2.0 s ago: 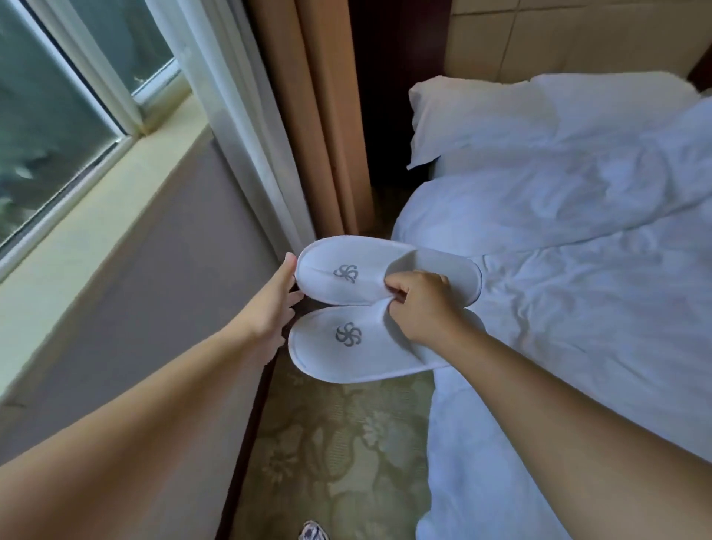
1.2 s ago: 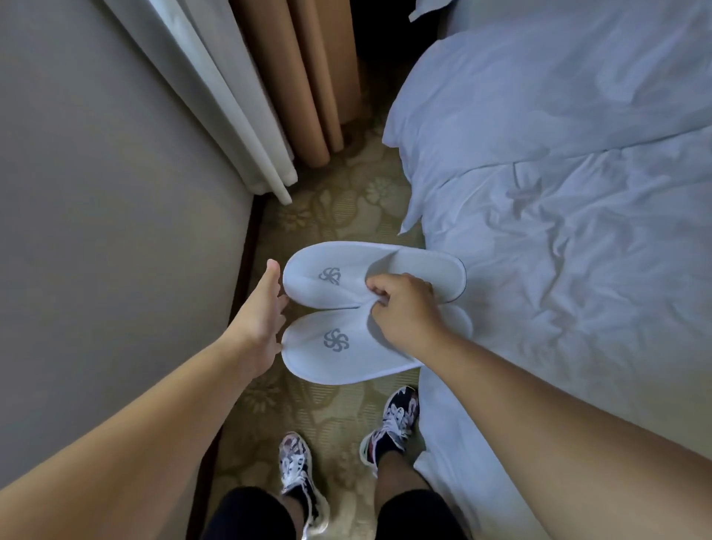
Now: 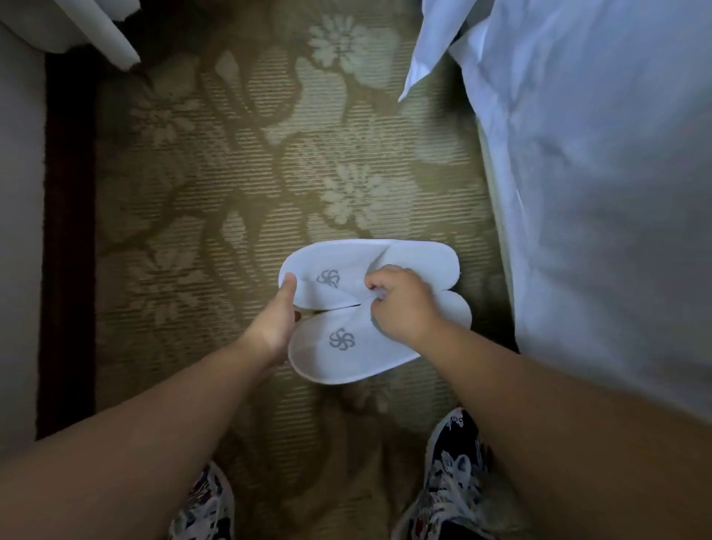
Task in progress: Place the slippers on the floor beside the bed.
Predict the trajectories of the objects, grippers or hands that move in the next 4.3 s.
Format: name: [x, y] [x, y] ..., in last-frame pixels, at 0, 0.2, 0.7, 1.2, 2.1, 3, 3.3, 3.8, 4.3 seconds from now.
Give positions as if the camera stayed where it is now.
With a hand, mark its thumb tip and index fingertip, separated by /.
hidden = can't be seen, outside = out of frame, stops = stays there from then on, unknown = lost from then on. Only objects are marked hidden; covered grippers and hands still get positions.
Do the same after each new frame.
white slipper with flower logo: [362, 272] [364, 271] [364, 273] [367, 268] [386, 219] [389, 210] stops
white slipper with flower logo: [373, 337] [372, 326] [363, 326] stops
left hand: [294, 276]/[307, 295] [299, 271]/[324, 297] [308, 244]/[291, 267] [330, 231]/[305, 248] [328, 176]/[324, 199] [338, 165]/[332, 185] [341, 166]/[336, 184] [331, 185]/[337, 201] [320, 288]/[294, 335]
right hand: [380, 300]/[360, 293] [386, 298]/[380, 295] [389, 284]/[382, 279] [415, 232]/[425, 251] [444, 166]/[463, 205] [447, 156]/[463, 189] [446, 156]/[461, 188] [448, 164]/[463, 193] [422, 263]/[453, 285]

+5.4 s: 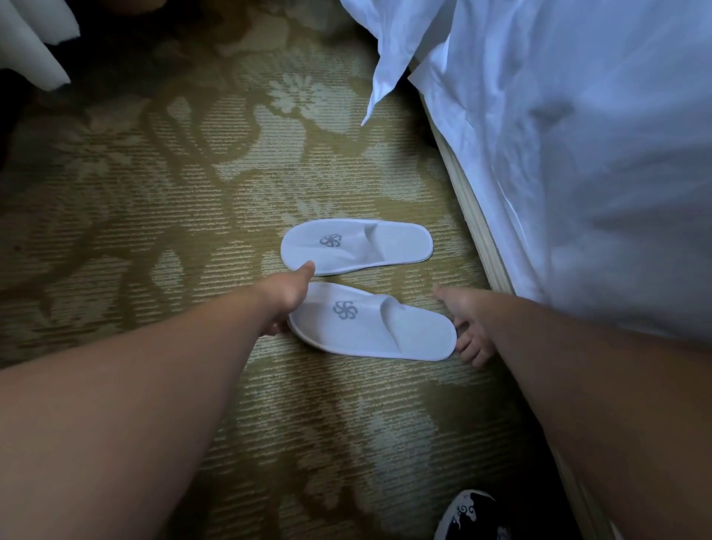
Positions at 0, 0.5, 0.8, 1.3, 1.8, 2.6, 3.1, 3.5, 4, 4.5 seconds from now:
white slipper with flower logo: [373, 325] [367, 314] [368, 306] [369, 298] [369, 295] [369, 293] [366, 294] stops
left hand: [311, 259]/[294, 286] [307, 257]/[291, 281] [307, 256]/[294, 281] [304, 251]/[297, 281] [305, 245]/[297, 275] [302, 237]/[299, 269] [302, 232]/[299, 262] [299, 233]/[299, 264] [277, 198]/[268, 234] [280, 192]/[274, 219]
right hand: [428, 287]/[450, 344] [429, 267]/[441, 316] [438, 250]/[446, 288] [429, 232]/[440, 262] [425, 230]/[434, 260] [424, 222]/[441, 253] [426, 218]/[444, 263] [428, 222]/[443, 265] [420, 207]/[438, 248] [415, 190]/[432, 229]

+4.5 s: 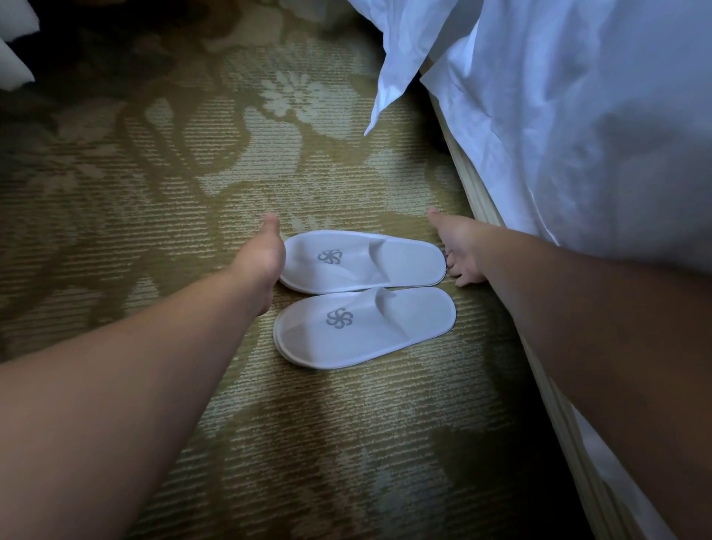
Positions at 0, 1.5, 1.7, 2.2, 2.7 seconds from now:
left hand: [271, 213]/[265, 240] [300, 267]/[285, 299] [300, 268]/[284, 297] [295, 266]/[285, 296] [292, 263]/[279, 279]
right hand: [425, 208]/[444, 249] [432, 242]/[457, 285] [432, 243]/[458, 286] [423, 243]/[451, 266] [363, 271]/[392, 239]

